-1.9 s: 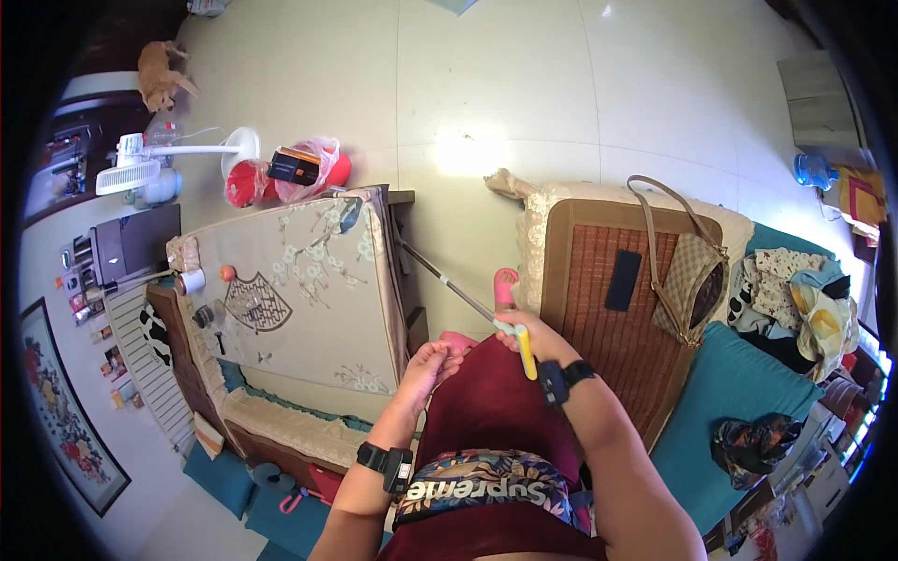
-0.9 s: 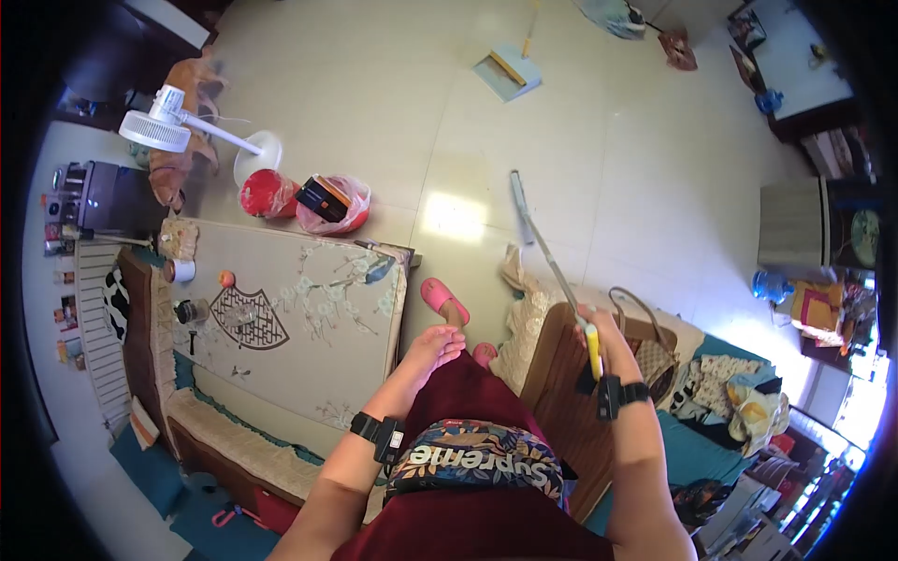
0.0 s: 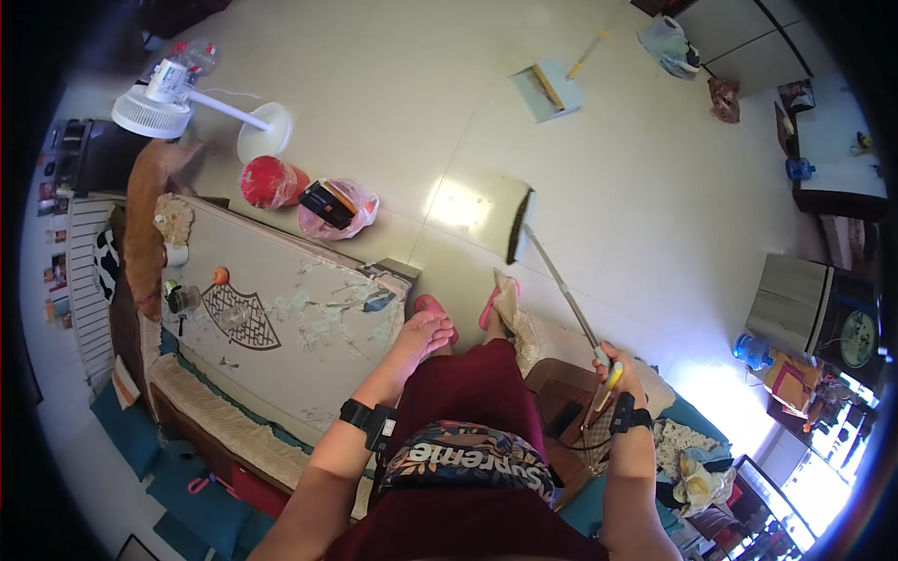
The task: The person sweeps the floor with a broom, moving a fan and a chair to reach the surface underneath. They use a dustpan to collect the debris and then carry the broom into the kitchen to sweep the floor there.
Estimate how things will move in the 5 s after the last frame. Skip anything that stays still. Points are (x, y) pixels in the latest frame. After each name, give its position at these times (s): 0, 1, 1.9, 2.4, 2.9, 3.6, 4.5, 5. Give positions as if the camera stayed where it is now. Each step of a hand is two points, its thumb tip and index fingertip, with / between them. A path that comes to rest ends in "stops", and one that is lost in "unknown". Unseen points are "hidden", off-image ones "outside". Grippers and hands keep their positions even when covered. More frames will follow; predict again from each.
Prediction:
broom with grey and yellow handle: (558, 283) (518, 198) (592, 193) (551, 102) (637, 182) (470, 31) (540, 52) (580, 68)
light blue long-handled dustpan: (549, 90) (549, 90) (549, 90) (549, 90) (549, 90) (549, 90) (549, 90) (655, 24)
left hand: (438, 320)/(444, 318) (499, 246)/(506, 248) (455, 147)/(462, 150) (476, 127)/(482, 129) (532, 92)/(536, 95) (471, 30)/(477, 34) (628, 2)/outside outside
right hand: (604, 342)/(602, 351) (567, 239)/(564, 254) (635, 242)/(631, 254) (592, 137)/(592, 153) (670, 227)/(666, 238) (542, 74)/(543, 83) (558, 71)/(552, 78) (598, 97)/(594, 103)

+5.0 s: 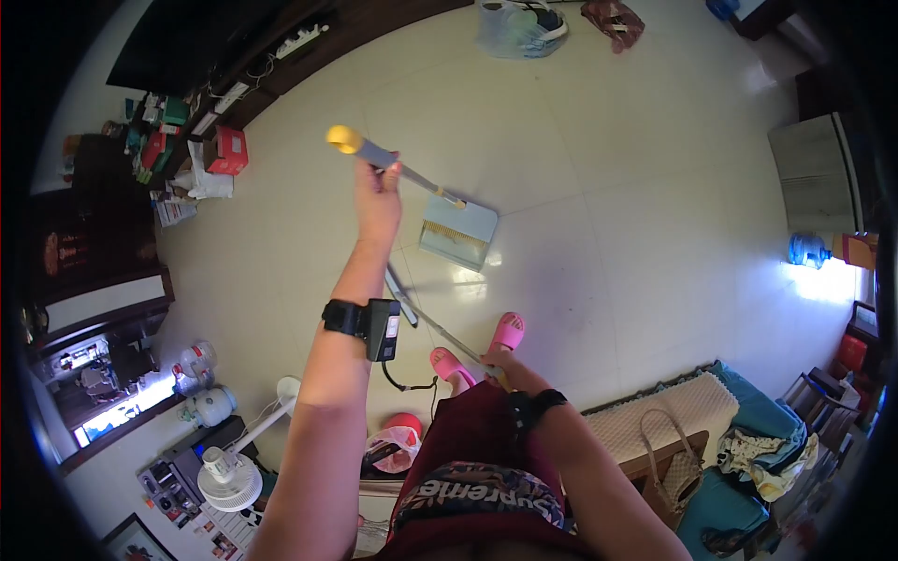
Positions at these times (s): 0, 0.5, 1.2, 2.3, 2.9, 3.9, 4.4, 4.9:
broom with grey and yellow handle: (446, 334) (585, 320) (603, 260) (587, 74) (658, 183) (584, 165) (580, 153) (606, 184)
light blue long-handled dustpan: (457, 229) (494, 195) (408, 154) (480, 51) (513, 30) (480, 24) (507, 45) (507, 49)
left hand: (397, 163)/(384, 151) (262, 140)/(249, 149) (243, 150)/(240, 156) (317, 45)/(313, 53) outside/(397, 2) outside outside outside
right hand: (483, 355)/(483, 367) (643, 377)/(633, 378) (641, 336)/(635, 347) (623, 112)/(619, 118) (669, 235)/(662, 237) (579, 236)/(567, 240) (590, 220)/(576, 227) (610, 250)/(597, 259)

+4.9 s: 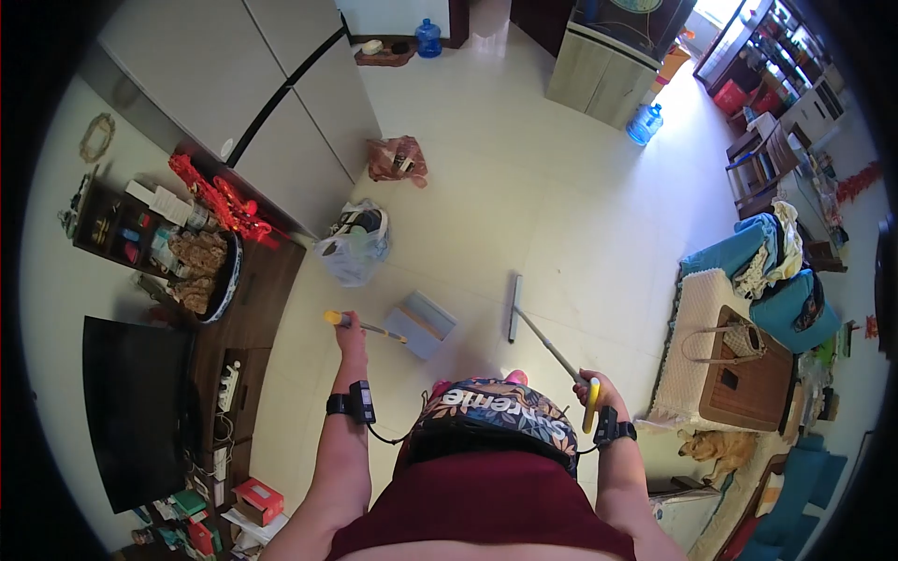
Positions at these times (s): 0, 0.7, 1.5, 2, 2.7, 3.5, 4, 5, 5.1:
broom with grey and yellow handle: (546, 342) (488, 239) (391, 145) (430, 154) (527, 227) (517, 273) (609, 312) (608, 350) (601, 328)
light blue long-handled dustpan: (418, 327) (393, 257) (393, 176) (396, 172) (406, 185) (448, 198) (548, 219) (626, 234) (625, 229)
left hand: (353, 311)/(349, 313) (337, 271)/(336, 272) (354, 214)/(349, 216) (353, 207)/(348, 209) (357, 201)/(353, 202) (394, 184)/(392, 186) (481, 175)/(475, 175) (596, 161)/(592, 160) (597, 159)/(593, 159)
right hand: (582, 370)/(581, 380) (526, 263)/(527, 268) (411, 141)/(412, 149) (469, 150)/(474, 154) (568, 251)/(566, 258) (542, 319)/(539, 328) (617, 350)/(612, 357) (581, 351)/(579, 355) (575, 331)/(572, 336)

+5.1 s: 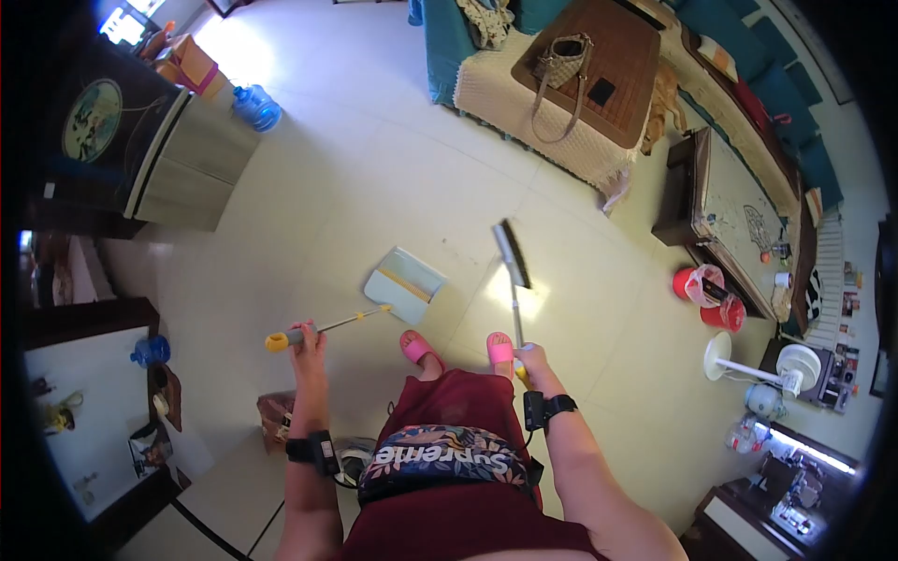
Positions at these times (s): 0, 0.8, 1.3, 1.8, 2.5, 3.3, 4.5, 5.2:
broom with grey and yellow handle: (515, 309) (503, 330) (488, 287) (531, 225) (508, 146) (429, 124) (515, 239) (460, 279)
light blue long-handled dustpan: (403, 286) (377, 269) (370, 267) (378, 242) (370, 207) (352, 204) (355, 245) (332, 279)
left hand: (303, 328)/(302, 325) (283, 293)/(282, 289) (284, 292)/(283, 288) (291, 291)/(288, 288) (298, 266)/(294, 268) (300, 265)/(295, 266) (297, 273)/(292, 273) (271, 306)/(267, 301)
right hand: (513, 351)/(517, 351) (493, 370)/(494, 375) (494, 339)/(495, 337) (524, 246)/(526, 251) (520, 183)/(525, 183) (453, 152)/(457, 150) (526, 289)/(530, 283) (500, 329)/(501, 316)

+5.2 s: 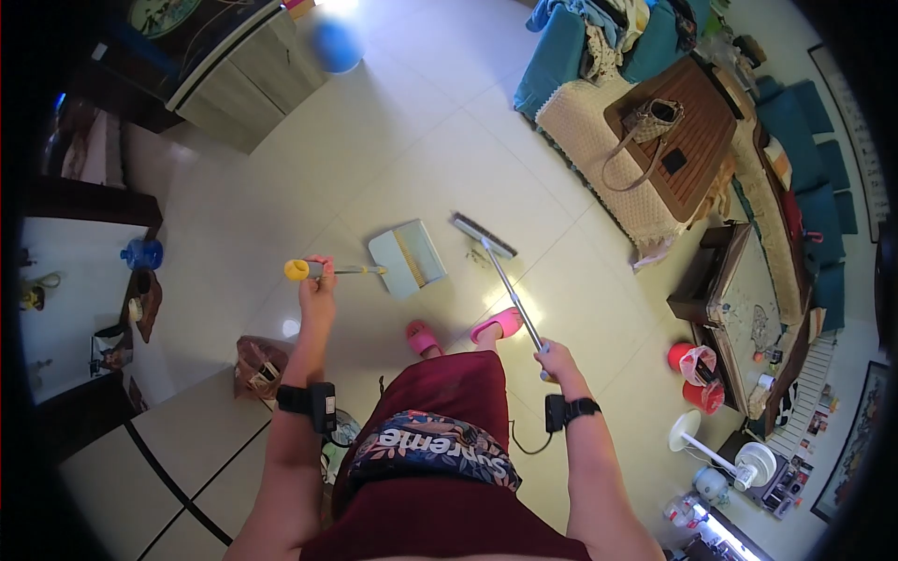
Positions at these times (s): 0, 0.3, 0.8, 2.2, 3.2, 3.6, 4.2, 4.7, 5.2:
broom with grey and yellow handle: (512, 296) (520, 302) (543, 321) (456, 293) (439, 323) (415, 328) (460, 297) (476, 295) (471, 301)
light blue long-handled dustpan: (404, 259) (404, 261) (417, 259) (385, 266) (363, 288) (343, 304) (361, 280) (358, 272) (341, 283)
left hand: (327, 265)/(322, 258) (323, 263)/(317, 259) (361, 254)/(356, 251) (366, 253)/(362, 247) (341, 271)/(333, 260) (321, 282)/(318, 277) (266, 298)/(266, 294) (245, 315)/(245, 315) (238, 334)/(240, 333)
right hand: (536, 355)/(538, 343) (561, 357)/(557, 344) (560, 384)/(565, 372) (477, 346)/(480, 346) (504, 376)/(496, 371) (491, 384)/(482, 377) (521, 361)/(519, 351) (532, 353)/(531, 346) (511, 354)/(515, 346)

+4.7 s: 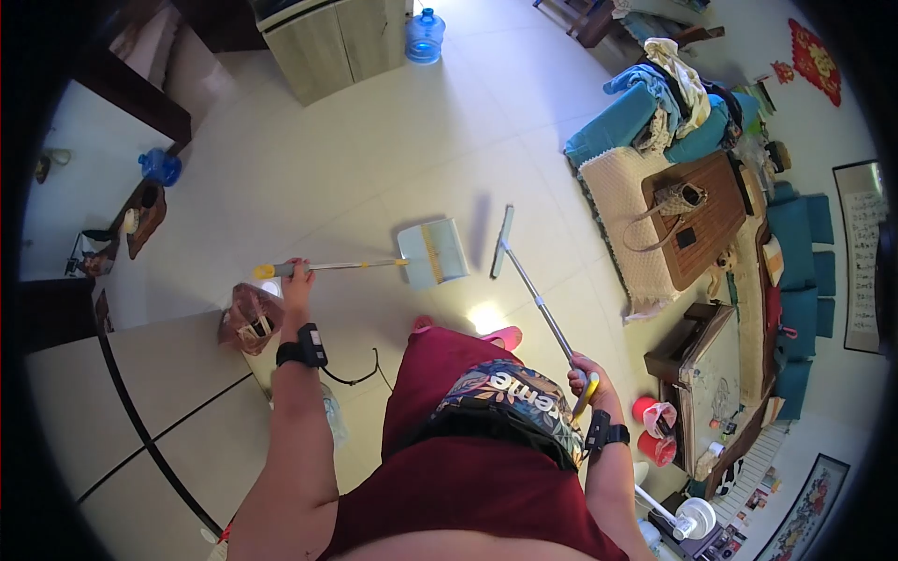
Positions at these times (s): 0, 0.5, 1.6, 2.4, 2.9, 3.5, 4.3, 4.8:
broom with grey and yellow handle: (539, 302) (530, 306) (485, 276) (520, 279) (620, 280) (611, 209) (614, 83) (622, 35)
light blue long-handled dustpan: (428, 254) (417, 258) (402, 272) (407, 274) (383, 285) (383, 285) (383, 285) hidden
left hand: (298, 260)/(296, 259) (294, 276)/(293, 275) (323, 285)/(320, 288) (331, 291)/(328, 298) (408, 251)/(401, 260) (525, 173)/(520, 177) (540, 36)/(539, 41) outside
right hand: (576, 358)/(571, 353) (555, 356)/(555, 352) (493, 317)/(493, 318) (547, 323)/(544, 326) (622, 307)/(621, 316) (614, 228)/(615, 235) (628, 104)/(629, 109) (629, 44)/(629, 47)

